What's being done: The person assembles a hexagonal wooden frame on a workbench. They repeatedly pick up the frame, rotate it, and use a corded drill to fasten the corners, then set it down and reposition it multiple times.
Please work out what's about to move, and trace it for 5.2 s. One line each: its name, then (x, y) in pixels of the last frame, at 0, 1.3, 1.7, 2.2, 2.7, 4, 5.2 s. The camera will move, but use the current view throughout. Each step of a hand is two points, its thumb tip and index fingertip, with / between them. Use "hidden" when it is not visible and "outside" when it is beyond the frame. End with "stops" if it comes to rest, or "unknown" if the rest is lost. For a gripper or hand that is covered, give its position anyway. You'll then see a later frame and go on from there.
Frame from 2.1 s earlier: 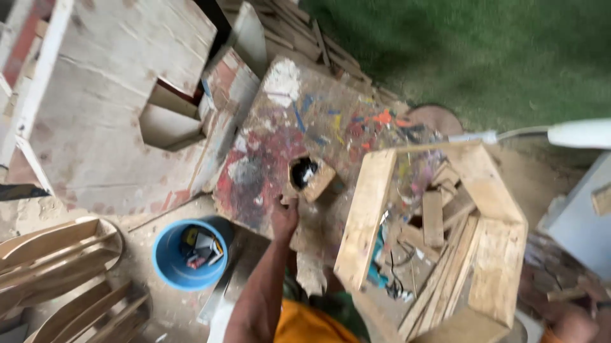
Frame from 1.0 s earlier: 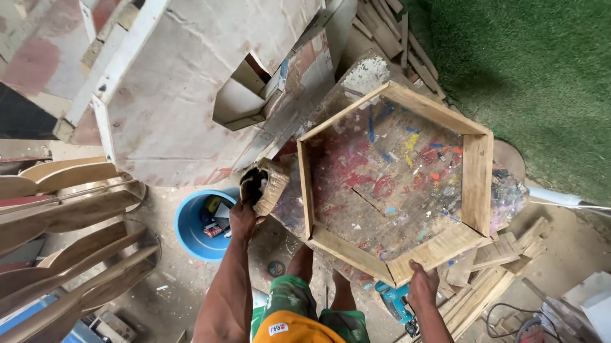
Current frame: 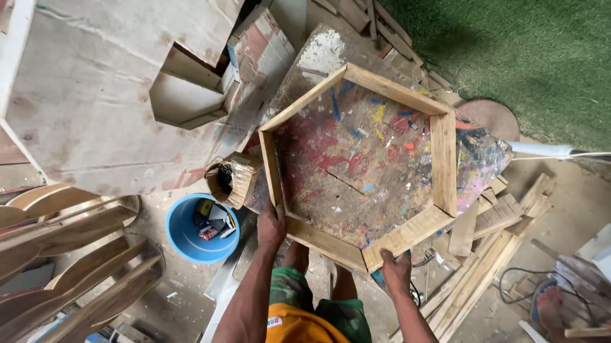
hexagonal wooden frame: (357, 168) (355, 156) (363, 157) (359, 163) (361, 169) (356, 161) (346, 172)
teal corded drill: (380, 277) (380, 277) (380, 269) (383, 282) (386, 291) (382, 282) (385, 289)
left hand: (278, 205)/(277, 199) (287, 190)/(273, 171) (291, 199)/(278, 179) (288, 206)/(285, 196) (286, 212)/(285, 206) (300, 230)/(292, 222) (304, 245)/(296, 238)
right hand: (384, 249)/(387, 244) (421, 242)/(422, 240) (377, 285)/(394, 272) (375, 301)/(397, 286) (378, 313)/(399, 300) (373, 315)/(393, 297) (378, 320)/(398, 306)

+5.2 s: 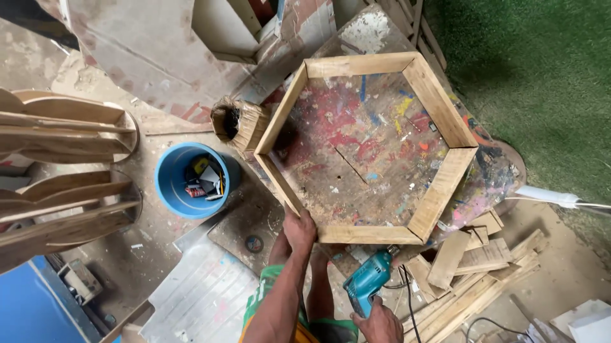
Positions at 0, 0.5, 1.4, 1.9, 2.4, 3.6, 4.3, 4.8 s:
hexagonal wooden frame: (365, 150) (373, 135) (384, 136) (386, 133) (392, 128) (394, 124) (399, 117) (427, 121)
teal corded drill: (369, 277) (364, 271) (356, 259) (353, 260) (356, 259) (380, 247) stops
left hand: (301, 210)/(293, 203) (322, 210)/(319, 214) (368, 237)/(362, 214) (370, 228)/(391, 215) (380, 224)/(390, 213) (369, 157)/(367, 140) (414, 175)/(443, 151) (412, 194)/(440, 174)
right hand: (351, 312)/(375, 305) (345, 308)/(368, 296) (329, 286)/(355, 275) (334, 291)/(349, 289) (339, 295)/(354, 282) (442, 228)/(457, 223) (460, 191)/(459, 180) (479, 175)/(462, 191)

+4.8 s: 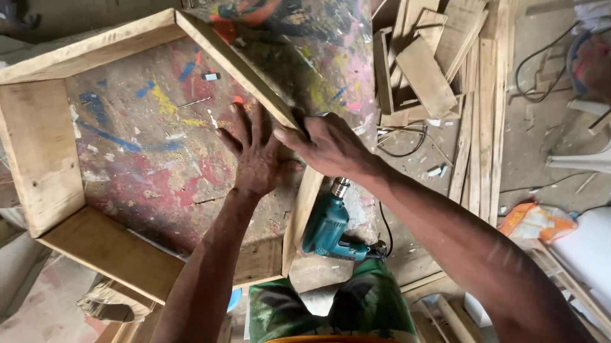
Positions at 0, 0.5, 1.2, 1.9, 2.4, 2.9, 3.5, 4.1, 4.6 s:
hexagonal wooden frame: (167, 152) (161, 171) (149, 176) (144, 191) (152, 193) (136, 198) (141, 202) (151, 184) (92, 221)
left hand: (294, 162)/(285, 114) (301, 170)/(279, 112) (298, 171)/(276, 114) (324, 208)/(304, 168) (323, 204)/(309, 166) (177, 331)/(176, 319) (209, 286)/(213, 277) (200, 276)/(214, 267) (175, 316)/(188, 285)
right hand: (280, 128)/(299, 148) (275, 128)/(301, 140) (315, 115)/(316, 139) (261, 114)/(287, 122) (258, 109)/(294, 124) (266, 131)/(281, 123) (287, 135)/(306, 136) (290, 129)/(292, 120) (287, 168)/(296, 154)

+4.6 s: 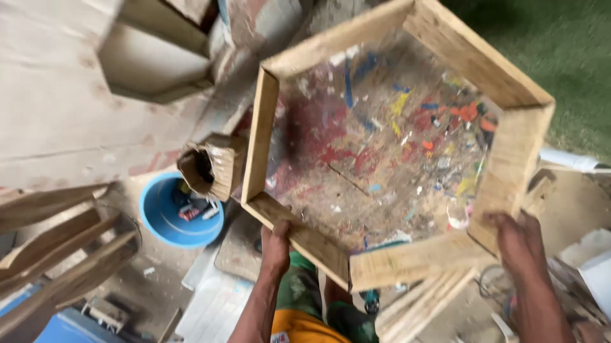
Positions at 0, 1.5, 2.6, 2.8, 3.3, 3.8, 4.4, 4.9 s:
hexagonal wooden frame: (391, 143) (450, 220) (404, 202) (429, 209) (464, 241) (396, 190) (350, 137) (366, 138)
left hand: (287, 225)/(290, 210) outside/(323, 275) outside/(356, 312) outside/(363, 317) outside/(400, 327) outside/(318, 292) (257, 203)/(248, 203) (270, 170)/(262, 154)
right hand: (490, 217)/(486, 213) outside outside/(376, 329) outside/(399, 331) outside (410, 275)/(418, 263) (396, 243)/(397, 239) (397, 238)/(393, 242)

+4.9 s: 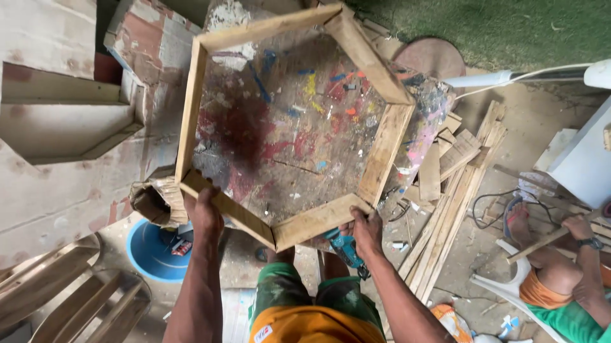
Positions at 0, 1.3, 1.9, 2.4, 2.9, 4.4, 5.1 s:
hexagonal wooden frame: (292, 128) (298, 135) (302, 136) (296, 139) (296, 132) (304, 135) (303, 139)
left hand: (216, 185)/(205, 174) (209, 173)/(202, 169) (231, 63)/(224, 33) (243, 74)/(243, 47) (250, 58)/(251, 50) (201, 152)/(191, 140) (195, 143)/(185, 142)
right hand: (353, 205)/(354, 209) (367, 199)/(374, 218) (382, 143)/(393, 144) (382, 141)/(399, 144) (379, 147)/(380, 147) (382, 153)/(385, 150) (383, 154)/(387, 150)

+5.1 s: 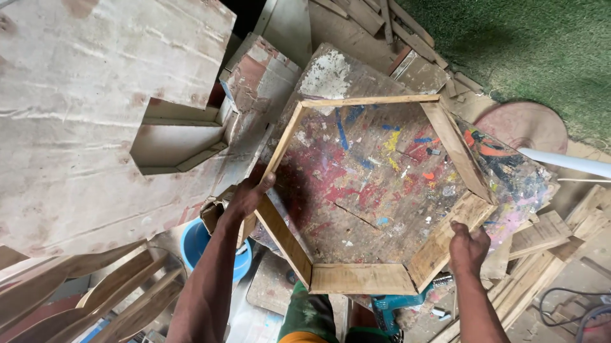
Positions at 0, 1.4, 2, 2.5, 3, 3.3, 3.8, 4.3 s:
hexagonal wooden frame: (372, 194) (355, 193) (358, 195) (369, 200) (367, 213) (362, 202) (345, 189) (375, 191)
left hand: (272, 180)/(262, 173) (279, 181)/(272, 169) (275, 177)/(269, 169) (280, 181)/(275, 163) (279, 174)/(277, 167) (278, 171)/(272, 164) (281, 176)/(265, 168) (305, 199)/(273, 184)
right hand: (454, 227)/(460, 223) (449, 252)/(463, 254) (449, 253)/(464, 256) (445, 256)/(448, 253) (446, 266)/(451, 260) (448, 258)/(463, 258) (471, 275)/(466, 258) (423, 287)/(439, 289)

